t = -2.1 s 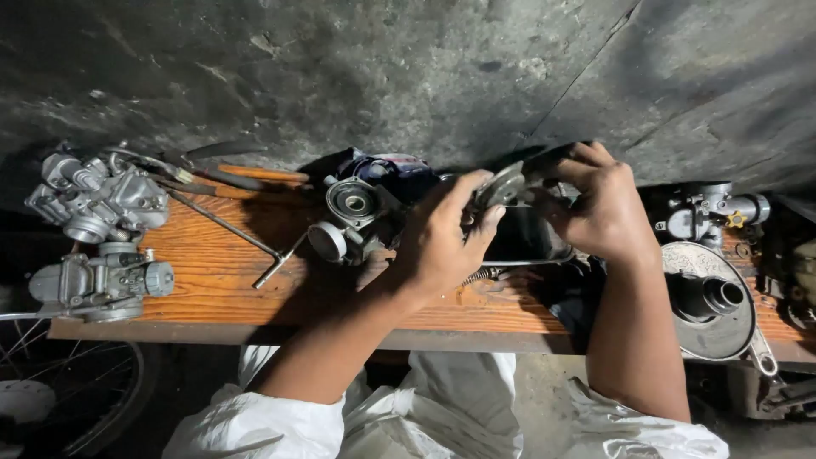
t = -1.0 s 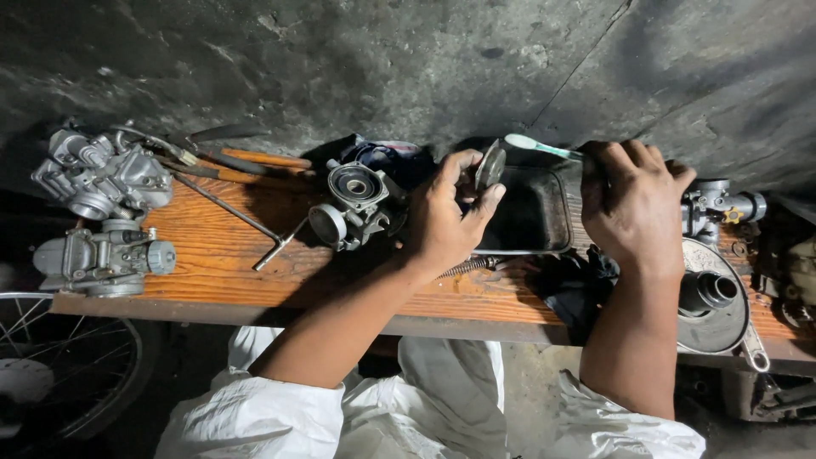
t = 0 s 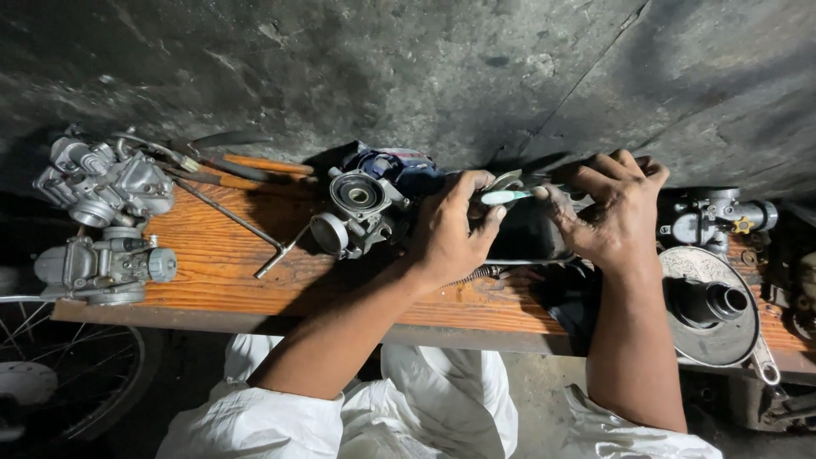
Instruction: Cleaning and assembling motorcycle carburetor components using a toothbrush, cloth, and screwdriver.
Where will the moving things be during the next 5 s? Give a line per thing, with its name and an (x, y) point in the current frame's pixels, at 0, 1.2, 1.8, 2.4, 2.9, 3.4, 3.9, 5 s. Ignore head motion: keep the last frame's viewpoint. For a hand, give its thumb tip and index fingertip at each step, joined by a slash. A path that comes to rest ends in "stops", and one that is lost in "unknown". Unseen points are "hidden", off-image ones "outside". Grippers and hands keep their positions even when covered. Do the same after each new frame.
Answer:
green and white toothbrush: (548, 193) (567, 177) (574, 174) (572, 168) (563, 175) (541, 201) (551, 198) (545, 193)
left hand: (498, 208)/(493, 182) (498, 208)/(486, 186) (504, 212)/(481, 200) (492, 203)/(469, 191) (499, 207)/(479, 199) (492, 193)/(488, 169) (486, 204)/(478, 191) (490, 211)/(487, 178)
right hand: (541, 189)/(557, 191) (559, 169)/(580, 190) (565, 162)/(605, 204) (562, 160)/(579, 179) (551, 170)/(575, 188) (523, 208)/(537, 197) (540, 201)/(559, 187) (540, 192)/(574, 196)

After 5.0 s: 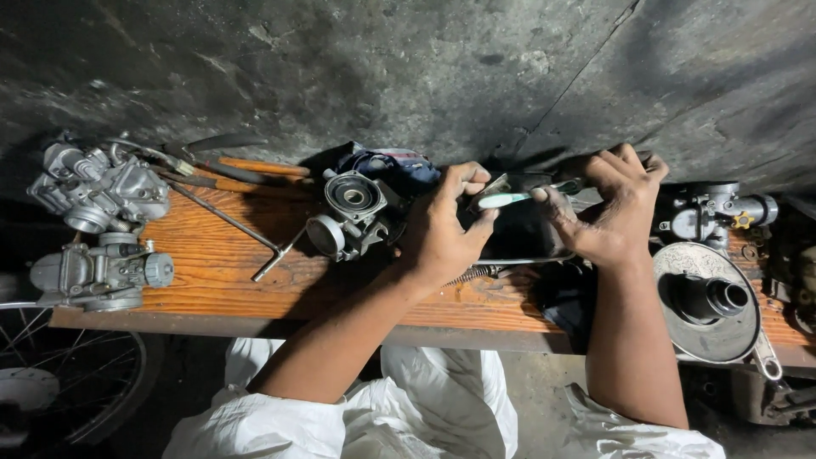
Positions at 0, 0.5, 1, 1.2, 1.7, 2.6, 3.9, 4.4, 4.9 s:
green and white toothbrush: (543, 193) (565, 177) (569, 173) (555, 180) (544, 183) (564, 173) (546, 194) (556, 181) (552, 182)
left hand: (488, 211)/(484, 179) (493, 206)/(483, 167) (486, 199)/(482, 153) (488, 204)/(484, 158) (490, 218)/(482, 152) (488, 212)/(473, 153) (486, 216)/(472, 143) (511, 210)/(477, 149) (514, 217)/(487, 151)
right hand: (538, 191)/(572, 195) (558, 170)/(600, 195) (565, 165)/(617, 194) (555, 173)/(605, 196) (539, 181)/(560, 180) (561, 170)/(595, 190) (539, 194)/(565, 196) (553, 176)/(577, 175) (547, 178)/(602, 203)

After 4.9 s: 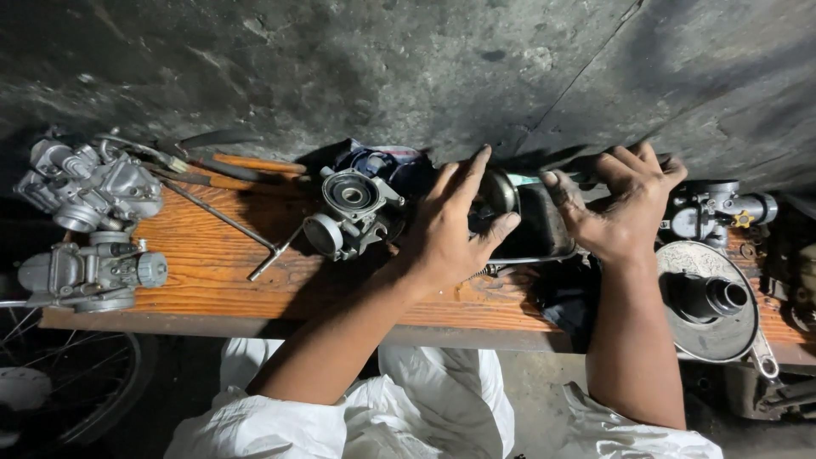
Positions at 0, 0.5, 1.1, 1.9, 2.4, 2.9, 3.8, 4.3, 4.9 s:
round metal carburetor cap: (496, 190) (477, 168) (480, 171) (490, 183) (497, 202) stops
green and white toothbrush: (552, 180) (573, 161) (561, 166) (545, 173) (555, 194) (550, 183) (560, 186) (553, 191) (554, 181)
left hand: (514, 216)/(487, 148) (504, 200)/(462, 131) (507, 203)/(466, 134) (512, 211)/(487, 139) (504, 208)/(519, 169) (515, 213)/(514, 157) (504, 215)/(505, 160) (514, 223)/(496, 151) (506, 214)/(505, 169)
right hand: (548, 175)/(603, 201) (569, 156)/(600, 179) (507, 204)/(535, 194) (553, 175)/(606, 198) (559, 185)/(588, 199) (550, 178)/(557, 180) (560, 179)/(585, 187) (545, 186)/(573, 189) (566, 180)/(610, 195)

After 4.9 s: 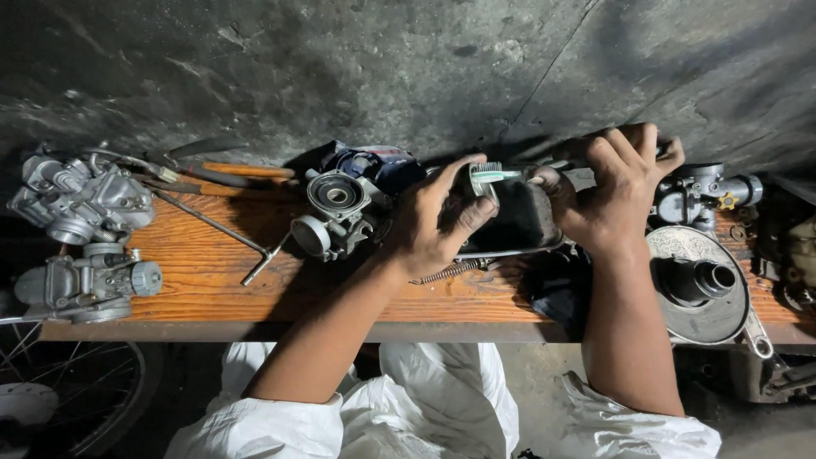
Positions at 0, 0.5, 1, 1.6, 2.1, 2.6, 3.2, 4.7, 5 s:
round metal carburetor cap: (479, 187) (474, 201) (473, 203) (467, 177) (475, 180) (470, 172) (472, 175) (492, 213) (491, 211)
green and white toothbrush: (535, 171) (535, 172) (527, 182) (533, 181) (545, 189) (541, 179) (536, 180) (548, 160) (546, 160)
left hand: (486, 205)/(486, 162) (463, 177)/(470, 217) (467, 175)/(464, 225) (485, 196)/(479, 137) (496, 207)/(484, 136) (490, 201)/(468, 139) (493, 205)/(468, 145) (509, 247)/(505, 173) (503, 245)/(495, 171)
right hand: (547, 169)/(591, 182) (532, 182)/(570, 156) (533, 189)/(561, 164) (532, 177)/(544, 176) (530, 183)/(548, 198) (548, 169)/(547, 204) (535, 175)/(553, 198) (549, 158)/(569, 183) (548, 159)/(572, 185)

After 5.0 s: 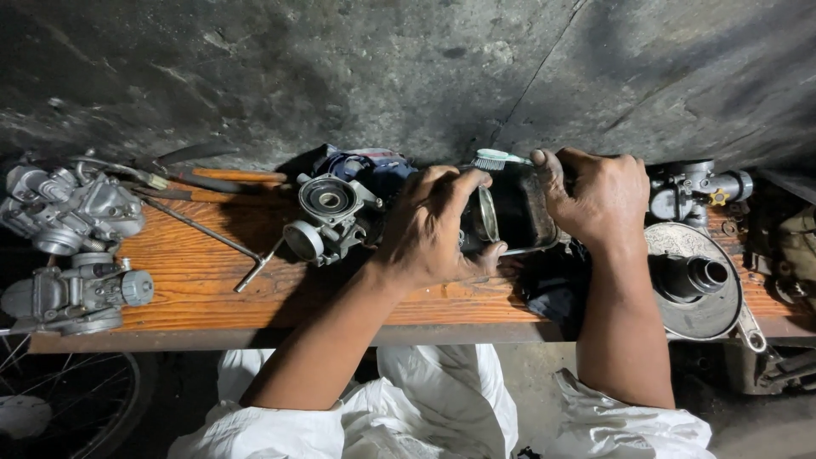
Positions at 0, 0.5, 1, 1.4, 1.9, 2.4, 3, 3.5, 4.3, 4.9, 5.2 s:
round metal carburetor cap: (485, 214) (483, 195) (460, 170) (475, 185) (465, 189) (354, 105) (373, 129) (366, 130) (388, 158) (392, 172) (403, 171)
green and white toothbrush: (538, 162) (538, 165) (513, 183) (519, 181) (526, 178) (521, 184) stops
dark blue patterned cloth: (369, 170) (369, 170) (369, 170) (369, 170) (369, 170) (369, 170) (421, 142) (433, 104) (413, 130) (411, 211) (417, 209)
left hand: (497, 247)/(488, 174) (494, 230)/(477, 158) (475, 204)/(434, 131) (495, 219)/(457, 142) (492, 226)/(449, 155) (390, 148)/(319, 59) (397, 170)/(364, 85) (392, 166)/(360, 90) (407, 192)/(394, 103) (403, 190)/(395, 127) (413, 185)/(408, 136)
right hand: (540, 160)/(565, 185) (539, 159)/(563, 182) (529, 187)/(544, 181) (512, 202)/(521, 181) (505, 184)/(527, 172) (451, 194)/(439, 154) (424, 162)/(409, 145) (502, 80)/(492, 93) (400, 140)/(415, 122) (416, 152)/(423, 143) (419, 155)/(424, 144)

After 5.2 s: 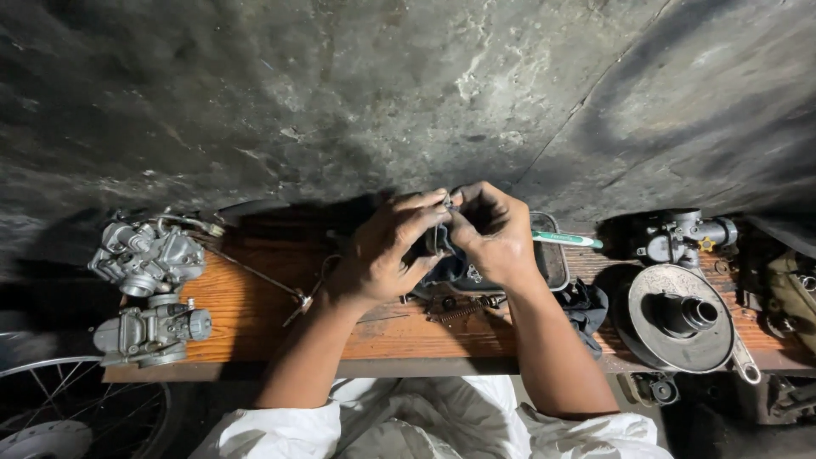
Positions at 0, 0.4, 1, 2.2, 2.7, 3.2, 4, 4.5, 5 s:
round metal carburetor cap: (437, 233) (483, 235) (447, 220) (446, 222) (457, 218) (443, 225) (423, 235) (419, 229) (419, 225)
dark blue patterned cloth: (446, 261) (462, 236) (435, 236) (441, 238) (445, 239) (431, 242) (450, 243) (424, 243) (428, 248)
left hand: (447, 248)/(446, 213) (462, 263)/(452, 212) (404, 211)/(421, 205) (423, 221)/(417, 214) (408, 215)/(415, 222) (419, 256)/(417, 198) (438, 273)/(428, 194) (438, 266)/(425, 192) (434, 259)/(421, 193)
right hand: (448, 216)/(452, 207) (491, 213)/(497, 206) (472, 205)/(480, 205) (469, 210)/(477, 215) (482, 204)/(486, 208) (462, 211)/(464, 208) (476, 210)/(483, 199) (444, 255)/(425, 215) (446, 253)/(431, 227)

